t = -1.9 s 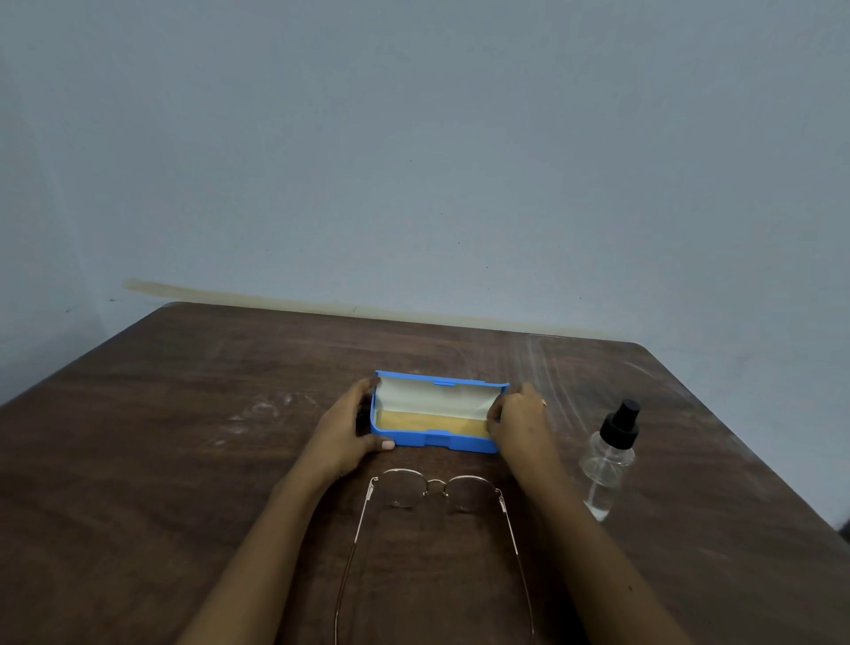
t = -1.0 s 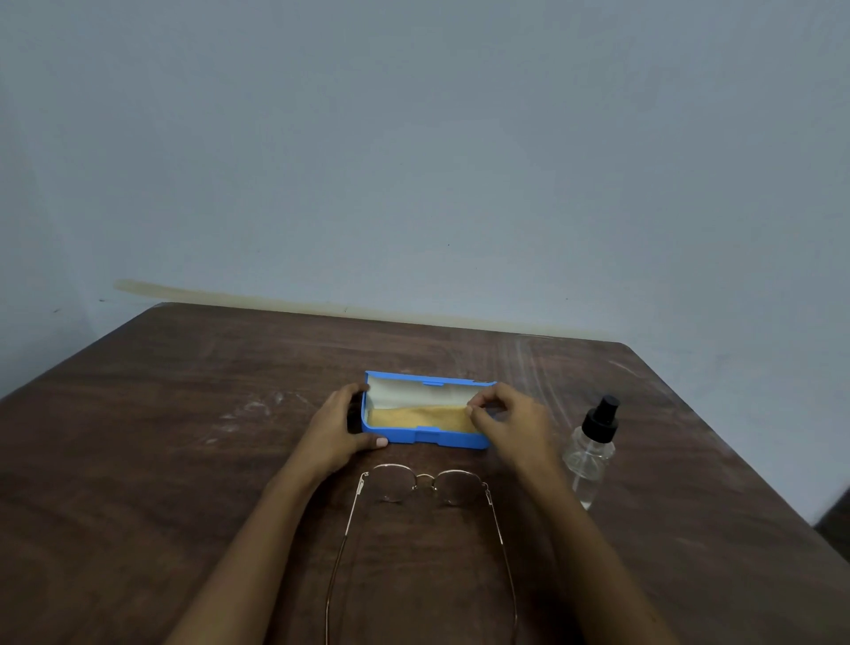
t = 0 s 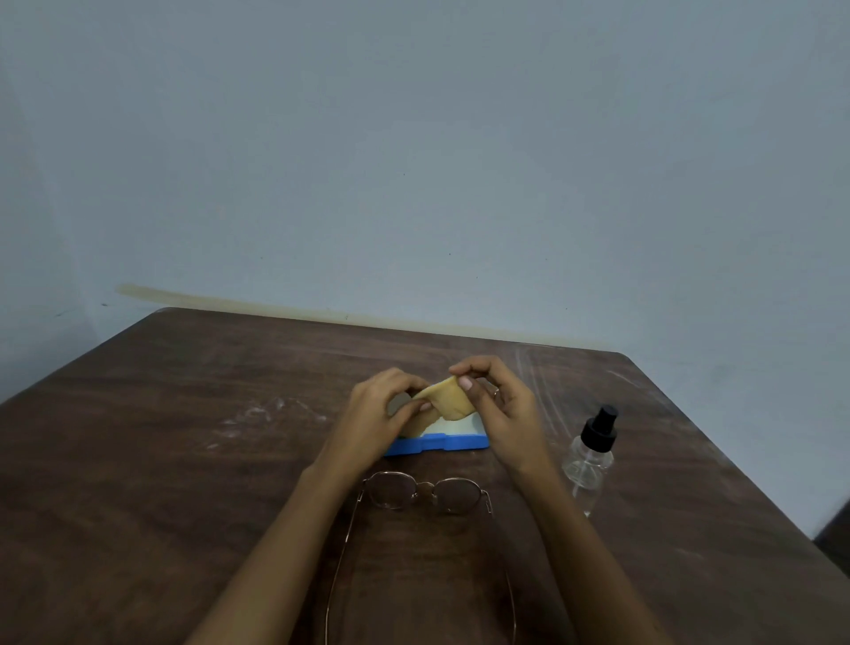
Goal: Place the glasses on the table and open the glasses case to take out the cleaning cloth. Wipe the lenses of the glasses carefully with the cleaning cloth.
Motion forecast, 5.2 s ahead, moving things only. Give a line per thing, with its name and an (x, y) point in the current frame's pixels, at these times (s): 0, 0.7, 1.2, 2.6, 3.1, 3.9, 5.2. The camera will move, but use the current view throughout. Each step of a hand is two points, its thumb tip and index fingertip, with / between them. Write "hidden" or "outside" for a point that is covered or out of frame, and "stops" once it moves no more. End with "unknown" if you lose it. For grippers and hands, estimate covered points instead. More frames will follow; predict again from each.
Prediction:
yellow cleaning cloth: (440, 403) (429, 384) (432, 387) (448, 412) (477, 421) (522, 511) (531, 522)
left hand: (425, 400)/(430, 385) (412, 360)/(418, 352) (419, 363)/(426, 356) (436, 379)/(440, 369) (405, 396)/(412, 389) (346, 515)/(367, 479) (351, 478)/(357, 468)
right hand: (462, 379)/(451, 373) (461, 383)/(441, 374) (443, 387)/(451, 384) (454, 388)/(450, 391) (483, 398)/(484, 391) (527, 486)/(518, 474) (531, 489)/(531, 482)

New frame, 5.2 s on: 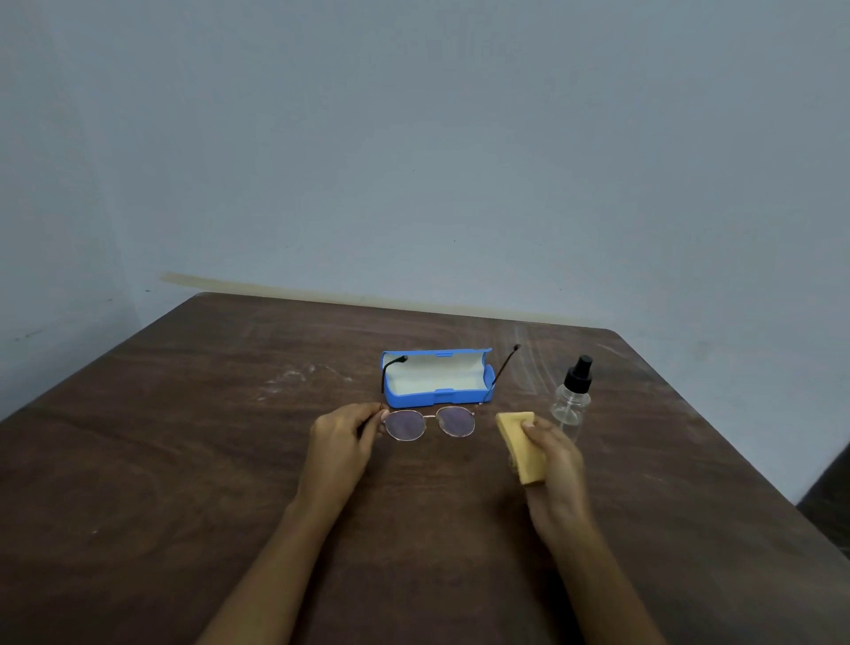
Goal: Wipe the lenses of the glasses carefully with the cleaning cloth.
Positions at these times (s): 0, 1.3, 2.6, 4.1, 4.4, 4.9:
yellow cleaning cloth: (522, 446) (403, 419) (405, 431) (440, 398) (455, 401) (450, 410)
left hand: (378, 418)/(382, 410) (379, 422)/(391, 410) (359, 423)/(380, 406) (357, 413)/(374, 397) stops
right hand: (523, 423)/(522, 416) (403, 427)/(384, 411) (404, 428)/(394, 420) (438, 415)/(437, 395) (446, 431)/(447, 411) (433, 422)/(433, 413)

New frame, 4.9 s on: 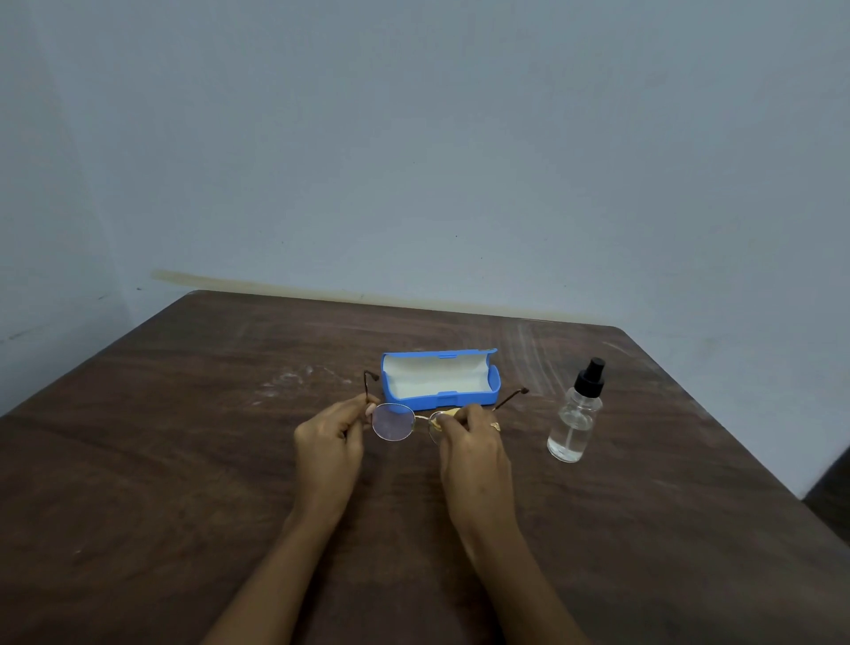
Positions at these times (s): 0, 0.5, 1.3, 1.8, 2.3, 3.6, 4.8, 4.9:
thin metal-framed glasses: (422, 420) (419, 415) (418, 413) (428, 415) (421, 420) (416, 414) (425, 405) (429, 392)
left hand: (355, 417)/(373, 403) (351, 420)/(370, 400) (353, 414)/(365, 396) (352, 428)/(382, 401) (350, 424)/(367, 400) (345, 424)/(368, 398) (365, 398)/(367, 388) (367, 397)/(371, 385)
right hand: (438, 430)/(438, 420) (457, 434)/(451, 414) (455, 425)/(443, 419) (458, 427)/(447, 408) (453, 437)/(439, 430) (464, 428)/(451, 422) (479, 398)/(469, 377) (478, 400)/(470, 379)

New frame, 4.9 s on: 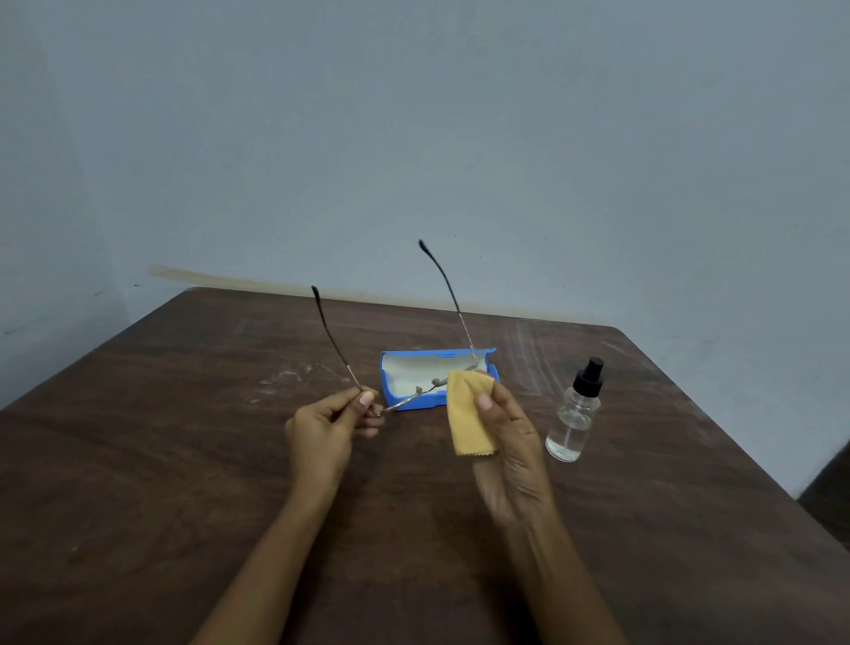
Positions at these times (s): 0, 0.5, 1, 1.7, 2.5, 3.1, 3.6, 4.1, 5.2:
yellow cleaning cloth: (470, 414) (466, 417) (421, 407) (425, 404) (402, 384) (400, 385) (415, 393) (398, 384) (403, 397)
thin metal-framed glasses: (428, 390) (434, 383) (432, 363) (431, 364) (435, 362) (432, 370) stops
left hand: (366, 395)/(369, 383) (373, 400)/(387, 398) (375, 398)/(391, 399) (376, 397)/(391, 398) (375, 397)/(389, 397) stops
right hand: (477, 399)/(470, 377) (469, 395)/(471, 381) (433, 388)/(432, 362) (442, 375)/(438, 369) (404, 398)/(408, 373) (415, 411)/(397, 382) (433, 411)/(419, 389) (415, 405)/(399, 380) (418, 416)/(402, 389)

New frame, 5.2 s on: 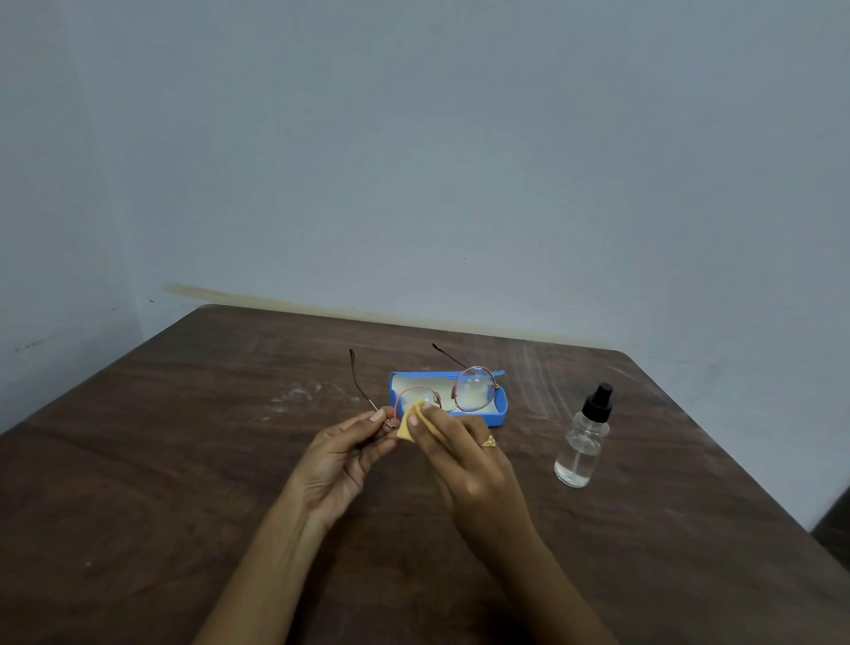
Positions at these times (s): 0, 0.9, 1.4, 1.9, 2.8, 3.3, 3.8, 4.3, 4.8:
yellow cleaning cloth: (416, 419) (433, 399) (455, 390) (480, 375) (465, 398) (462, 376) (466, 402) (474, 372) (461, 368)
thin metal-framed glasses: (446, 398) (440, 392) (438, 399) (431, 396) stops
left hand: (384, 422)/(397, 419) (375, 418)/(389, 416) (373, 416)/(384, 414) (368, 416)/(384, 417) (368, 422)/(378, 414) (372, 415)/(380, 412) unknown
right hand: (430, 439)/(415, 412) (460, 417)/(448, 392) (468, 410)/(458, 385) (494, 396)/(481, 370) (478, 420)/(466, 392) (473, 401)/(464, 372) (478, 424)/(469, 395) (487, 398)/(475, 367) (474, 393)/(465, 364)

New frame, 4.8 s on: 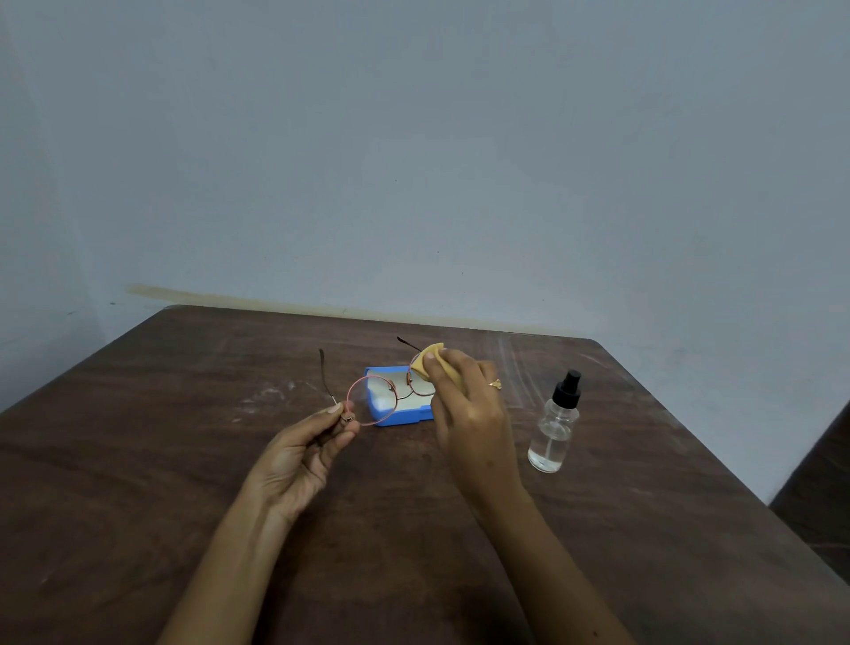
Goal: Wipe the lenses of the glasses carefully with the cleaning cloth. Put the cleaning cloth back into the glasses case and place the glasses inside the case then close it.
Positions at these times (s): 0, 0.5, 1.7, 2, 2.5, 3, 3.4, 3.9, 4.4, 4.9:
yellow cleaning cloth: (430, 360) (458, 401) (539, 493) (544, 497) (542, 499) (554, 502) (563, 505) stops
thin metal-framed glasses: (402, 390) (403, 395) (436, 431) (439, 442) (442, 453) (445, 462) (433, 447) (429, 450) stops
left hand: (338, 414)/(351, 412) (339, 411)/(352, 411) (377, 433)/(394, 423) (379, 438)/(389, 417) (379, 442)/(390, 428) (380, 443)/(393, 432) (370, 434)/(383, 423) (363, 431)/(381, 420) (359, 439)/(382, 422) (368, 433)/(368, 407)
right hand: (445, 385)/(436, 356) (451, 401)/(461, 369) (534, 494)/(536, 454) (541, 490)/(537, 464) (559, 498)/(547, 465) (497, 438)/(500, 415) (495, 428)/(485, 399) (495, 444)/(473, 405) (486, 450)/(465, 430) (486, 447)/(475, 439)

